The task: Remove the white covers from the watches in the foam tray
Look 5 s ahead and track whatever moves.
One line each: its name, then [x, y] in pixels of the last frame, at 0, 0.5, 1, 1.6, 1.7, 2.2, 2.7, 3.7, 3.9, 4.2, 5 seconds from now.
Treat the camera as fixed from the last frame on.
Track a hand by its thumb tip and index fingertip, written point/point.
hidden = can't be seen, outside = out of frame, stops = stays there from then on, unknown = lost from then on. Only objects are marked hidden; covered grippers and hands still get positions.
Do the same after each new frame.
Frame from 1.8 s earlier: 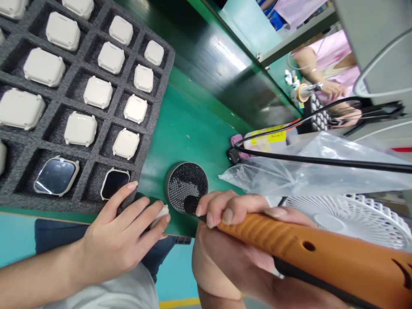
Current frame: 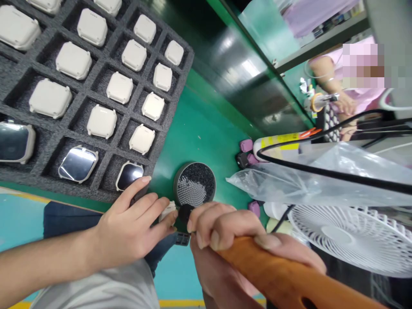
orange electric screwdriver: [294, 257] [336, 263] [317, 256] [304, 271] [295, 269] [268, 260] [284, 259] [324, 255] [313, 267] [300, 281] [255, 268]
left hand: [169, 226]/[174, 212] [162, 227]/[171, 214] [154, 225]/[171, 217] [164, 226]/[175, 217] [166, 227]/[175, 217] [167, 227]/[175, 216] [165, 222]/[172, 215] [160, 230]/[171, 213] [162, 228]/[173, 216] stops

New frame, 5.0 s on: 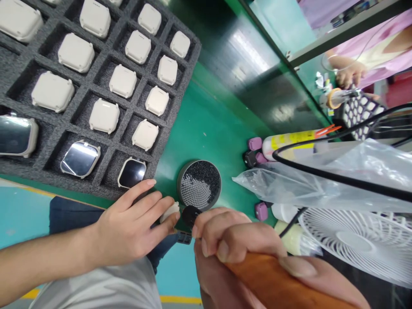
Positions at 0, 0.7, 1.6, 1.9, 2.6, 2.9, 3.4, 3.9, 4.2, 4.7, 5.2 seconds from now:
orange electric screwdriver: [267, 276] hidden hidden hidden outside [410, 282] outside [316, 285] [288, 276] [296, 299] [383, 283]
white smartwatch body: [169, 212] [170, 251] [53, 135] outside stops
white smartwatch body: [53, 92] [53, 92] [61, 94] [84, 132] [163, 204] stops
left hand: [166, 226]/[177, 215] [176, 258]/[171, 228] [57, 91]/[35, 76] [105, 144]/[84, 109] [163, 217]/[173, 207] [162, 216]/[174, 208] [161, 220]/[175, 209] [161, 222]/[174, 208] [163, 221]/[174, 207] [162, 220]/[174, 206] [152, 220]/[175, 209]

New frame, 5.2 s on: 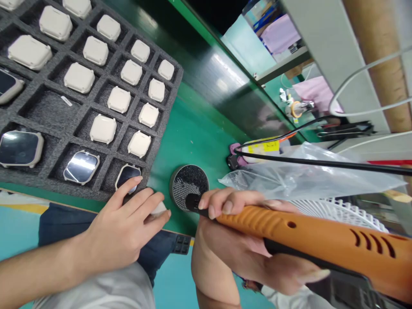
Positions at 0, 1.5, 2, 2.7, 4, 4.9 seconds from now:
orange electric screwdriver: [303, 236] [244, 241] [287, 255] [294, 230] [264, 241] [244, 248]
left hand: [148, 222]/[168, 210] [159, 226]/[166, 211] [152, 225]/[166, 208] [157, 224]/[167, 210] [153, 226]/[165, 209] [155, 223]/[165, 209]
right hand: [331, 281]/[271, 206] [252, 245]/[247, 222] [281, 267]/[238, 197] [317, 262]/[262, 198] unknown

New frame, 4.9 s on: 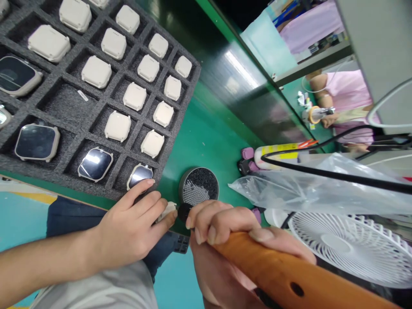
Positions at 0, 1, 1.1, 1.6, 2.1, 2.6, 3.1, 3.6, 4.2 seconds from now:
orange electric screwdriver: [277, 270] [331, 276] [326, 276] [294, 262] [263, 257] [305, 291] [348, 306] outside [410, 289]
white smartwatch body: [167, 210] [170, 211] [170, 211] [169, 211] [168, 210] [172, 229] [55, 104] [64, 104] [75, 104]
white smartwatch body: [118, 126] [118, 126] [118, 126] [118, 126] [118, 126] [118, 126] [118, 126] [114, 123] [177, 211]
left hand: [164, 225]/[174, 211] [162, 229]/[177, 216] [161, 230]/[177, 216] [164, 231]/[176, 214] [163, 226]/[175, 215] [172, 238]/[181, 224] [55, 76]/[66, 84] [131, 137]/[111, 115] [166, 219]/[190, 212]
right hand: [286, 282]/[257, 236] outside/[352, 241] unknown

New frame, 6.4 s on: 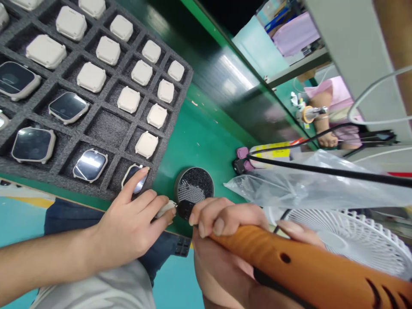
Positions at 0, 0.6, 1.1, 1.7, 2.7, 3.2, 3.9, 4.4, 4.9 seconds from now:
orange electric screwdriver: [290, 262] [315, 240] [310, 241] [311, 262] [318, 257] [322, 254] [301, 241] [305, 252] [277, 253]
left hand: [162, 218]/[173, 209] [160, 224]/[174, 207] [162, 221]/[172, 207] [165, 226]/[173, 209] [165, 224]/[172, 209] [151, 226]/[172, 207] [163, 225]/[172, 209] [157, 224]/[173, 210] [157, 225]/[172, 210]
right hand: [313, 308]/[266, 224] [336, 277]/[306, 208] [339, 286]/[304, 210] unknown

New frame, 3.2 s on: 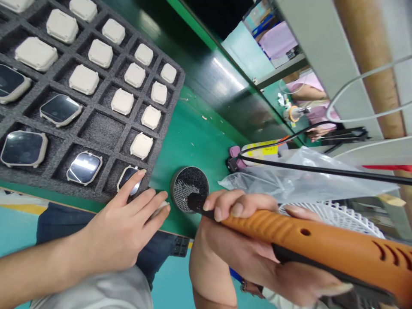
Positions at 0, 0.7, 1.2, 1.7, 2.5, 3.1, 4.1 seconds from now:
orange electric screwdriver: [303, 240] [286, 230] [289, 240] [264, 242] [238, 245] [305, 245] [291, 247]
left hand: [148, 226]/[168, 207] [160, 225]/[169, 208] [154, 224]/[169, 209] [154, 225]/[168, 209] [156, 222]/[166, 210] [149, 222]/[169, 212] [160, 227]/[168, 211]
right hand: [347, 286]/[263, 186] [313, 261]/[270, 199] [349, 276]/[290, 210] [283, 277]/[248, 200] [241, 265]/[207, 212] [347, 286]/[282, 209] [347, 277]/[291, 217]

